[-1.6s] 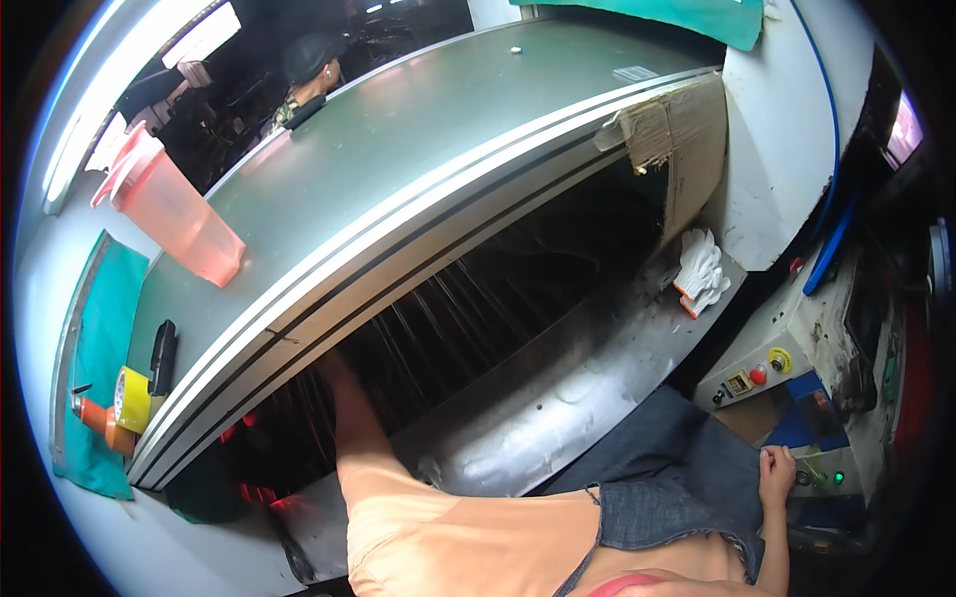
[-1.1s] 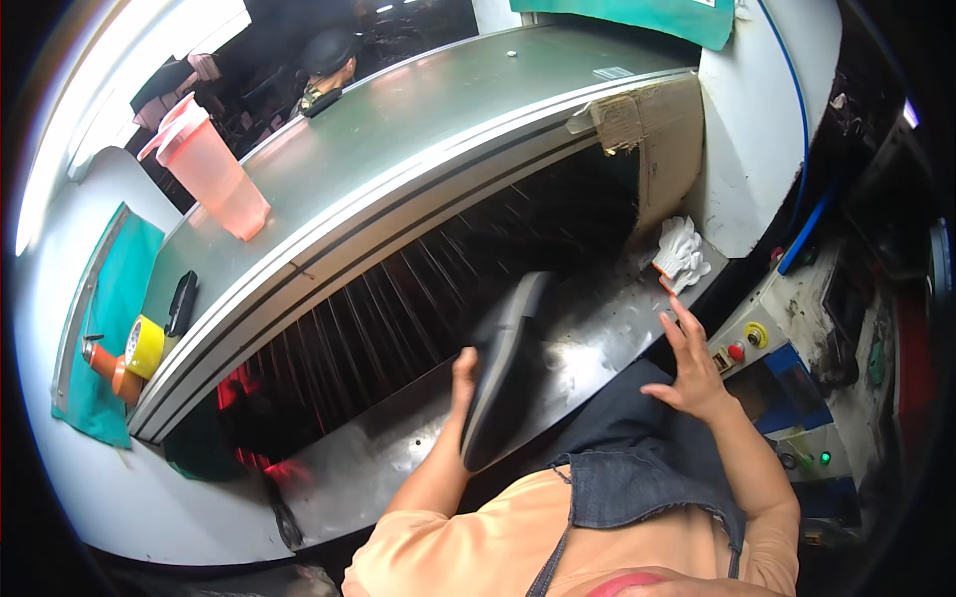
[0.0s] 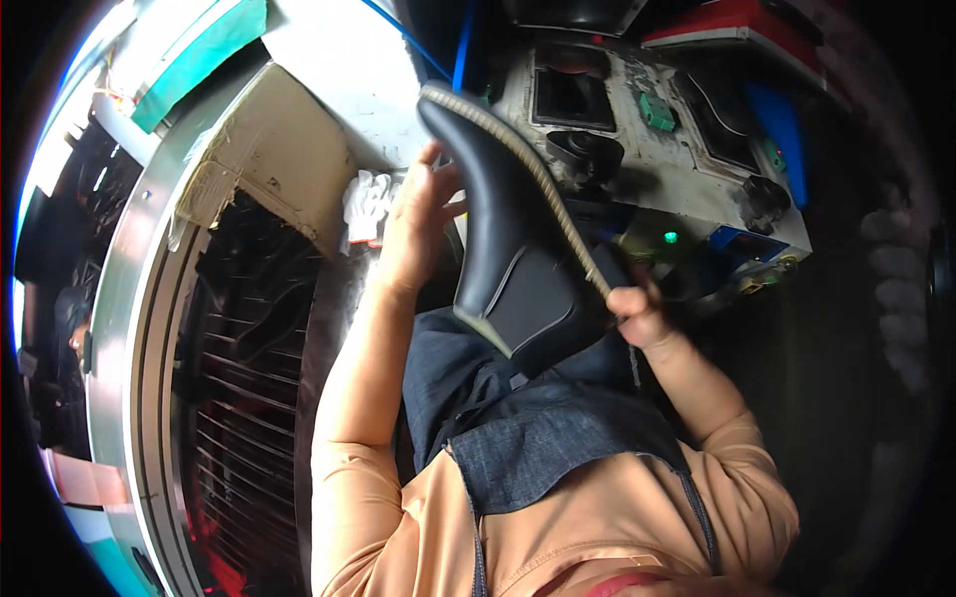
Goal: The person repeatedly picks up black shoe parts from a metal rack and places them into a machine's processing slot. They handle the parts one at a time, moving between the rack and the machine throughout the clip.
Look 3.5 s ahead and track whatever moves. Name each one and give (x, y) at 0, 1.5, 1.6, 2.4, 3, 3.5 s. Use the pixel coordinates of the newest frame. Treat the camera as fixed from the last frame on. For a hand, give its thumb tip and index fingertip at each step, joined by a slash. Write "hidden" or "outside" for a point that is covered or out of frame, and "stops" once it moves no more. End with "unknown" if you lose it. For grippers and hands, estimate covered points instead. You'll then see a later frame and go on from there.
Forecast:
black ankle boot: (515, 239) (578, 70) (577, 71) (583, 70) hidden hidden
left hand: (414, 174)/(453, 153) (408, 290)/(399, 278) (408, 290)/(399, 278) (483, 262)/(477, 267) (411, 288)/(403, 297) (412, 291)/(405, 301)
right hand: (618, 292)/(584, 244) (555, 76)/(574, 43) (565, 82)/(579, 52) (649, 267)/(649, 265) (730, 130)/(745, 108) (728, 121)/(741, 100)

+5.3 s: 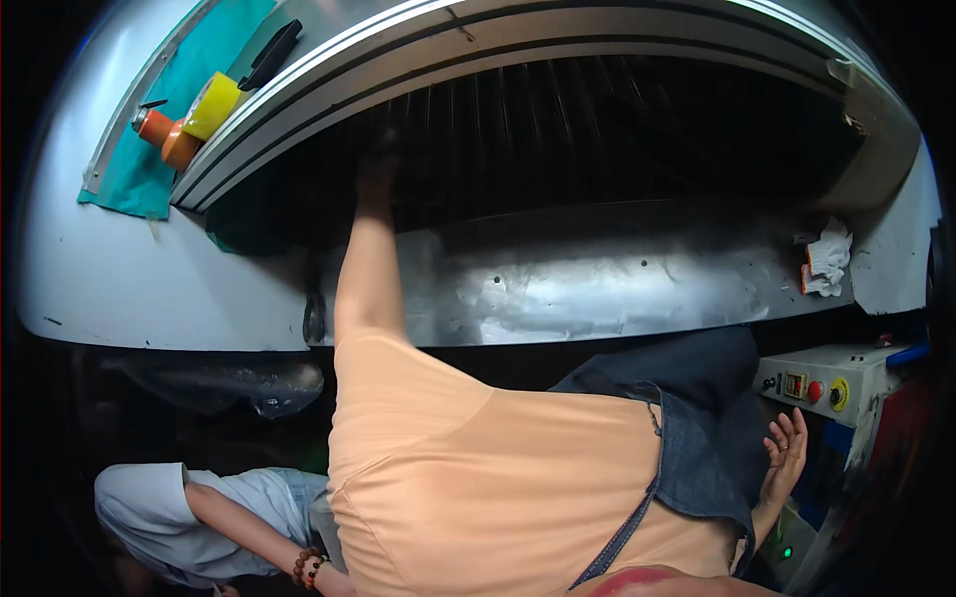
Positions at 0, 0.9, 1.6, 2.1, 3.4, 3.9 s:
left hand: (398, 151)/(388, 146) (682, 224)/(670, 222) (698, 250)/(689, 239) stops
right hand: (802, 432)/(796, 410) (773, 467)/(774, 463) (769, 478)/(770, 476) stops

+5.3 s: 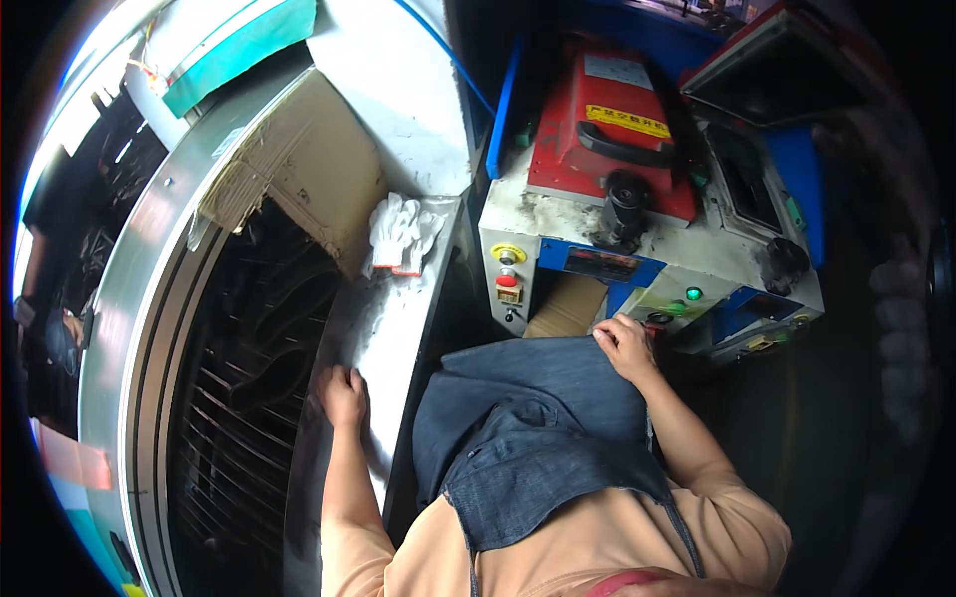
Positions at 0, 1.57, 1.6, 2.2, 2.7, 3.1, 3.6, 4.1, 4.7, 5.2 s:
black ankle boot: hidden hidden hidden hidden hidden hidden hidden hidden (337, 428) (523, 344)
left hand: (354, 372)/(348, 378) (436, 374)/(437, 352) (437, 376)/(437, 354) (436, 359)/(435, 333) (433, 365)/(435, 336) (413, 355)/(404, 341) (228, 427)/(215, 440) (196, 451)/(204, 454) (301, 420)/(333, 392) (513, 308)/(575, 326)
right hand: (596, 333)/(600, 332) (629, 326)/(629, 325) (630, 328)/(630, 326) (609, 328)/(609, 324) (618, 321)/(614, 317) (628, 170)/(621, 159) (630, 248)/(616, 230) (580, 284)/(571, 277) (453, 384)/(399, 319) (641, 365)/(649, 272)

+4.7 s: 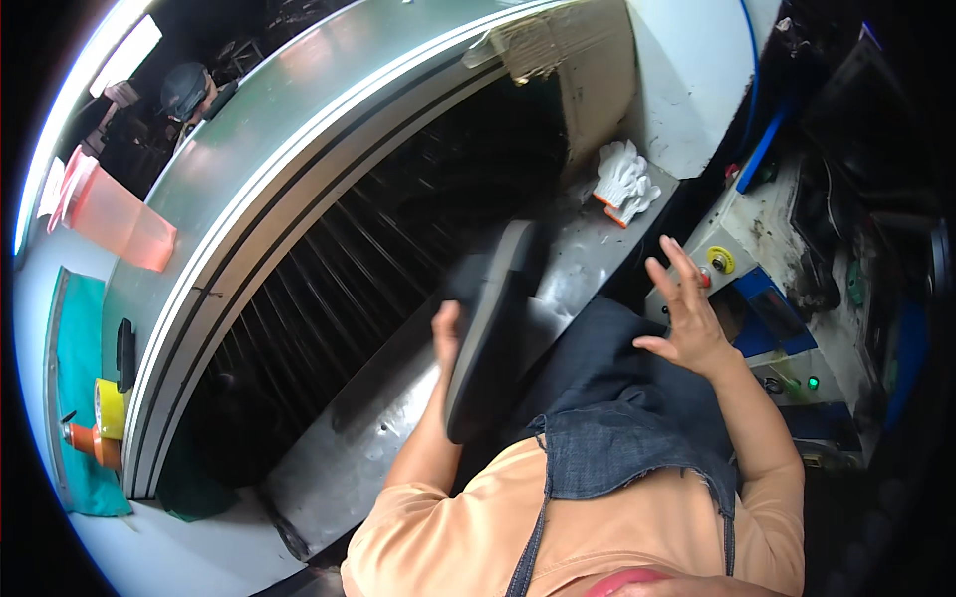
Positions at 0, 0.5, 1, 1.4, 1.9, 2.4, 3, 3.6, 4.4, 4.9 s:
black ankle boot: (490, 325) (738, 345) (895, 376) (911, 331) (888, 303) (887, 304) (898, 347) (898, 347) hidden hidden
left hand: (456, 300)/(505, 289) (748, 312)/(767, 353) (729, 275)/(725, 268) (596, 260)/(590, 239) (587, 262)/(582, 241) (593, 263)/(591, 242) (668, 276)/(667, 266) (771, 399)/(781, 385) (549, 252)/(535, 258) (542, 267)/(529, 268)
right hand: (639, 344)/(649, 262) (776, 412)/(833, 346) (884, 446)/(883, 424) (925, 352)/(925, 348) (882, 318)/(897, 316) (880, 322)/(896, 317) (888, 410)/(887, 407) (816, 462)/(815, 463) (764, 409)/(763, 405) (723, 378)/(725, 380)

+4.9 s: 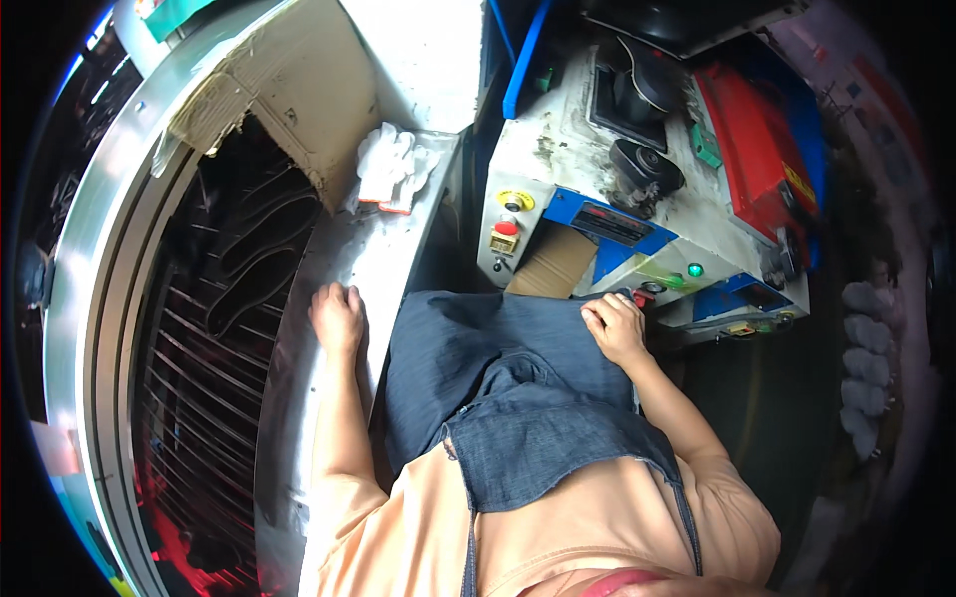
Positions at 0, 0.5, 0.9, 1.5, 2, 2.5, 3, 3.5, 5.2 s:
black ankle boot: (645, 82) (645, 82) (633, 76) (628, 91) (272, 390) (198, 523) (203, 536) stops
left hand: (353, 290)/(343, 296) (349, 291)/(340, 299) (348, 296)/(340, 302) (421, 267)/(408, 243) (273, 391)/(275, 373) (202, 495)/(194, 496) (199, 447)/(188, 444) (303, 358)/(296, 361) (302, 359)/(286, 351)
right hand: (587, 312)/(591, 311) (674, 187)/(665, 183) (620, 82)/(654, 75) (700, 138)/(668, 123) (451, 339)/(416, 289) (497, 292)/(485, 280) (546, 292)/(540, 280) (580, 287)/(582, 286) (586, 289)/(588, 288)

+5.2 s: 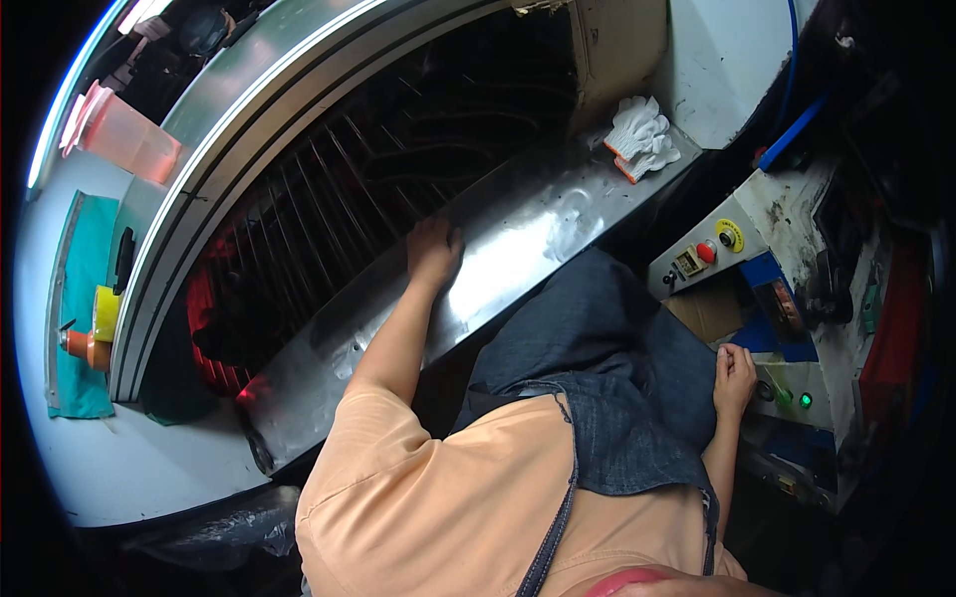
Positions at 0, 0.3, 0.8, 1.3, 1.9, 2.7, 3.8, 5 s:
left hand: (457, 234)/(447, 218) (457, 233)/(447, 215) (456, 232)/(447, 218) (457, 232)/(447, 226) (457, 232)/(448, 226) (457, 232)/(448, 227) (458, 232)/(447, 231) (267, 226)/(278, 227)

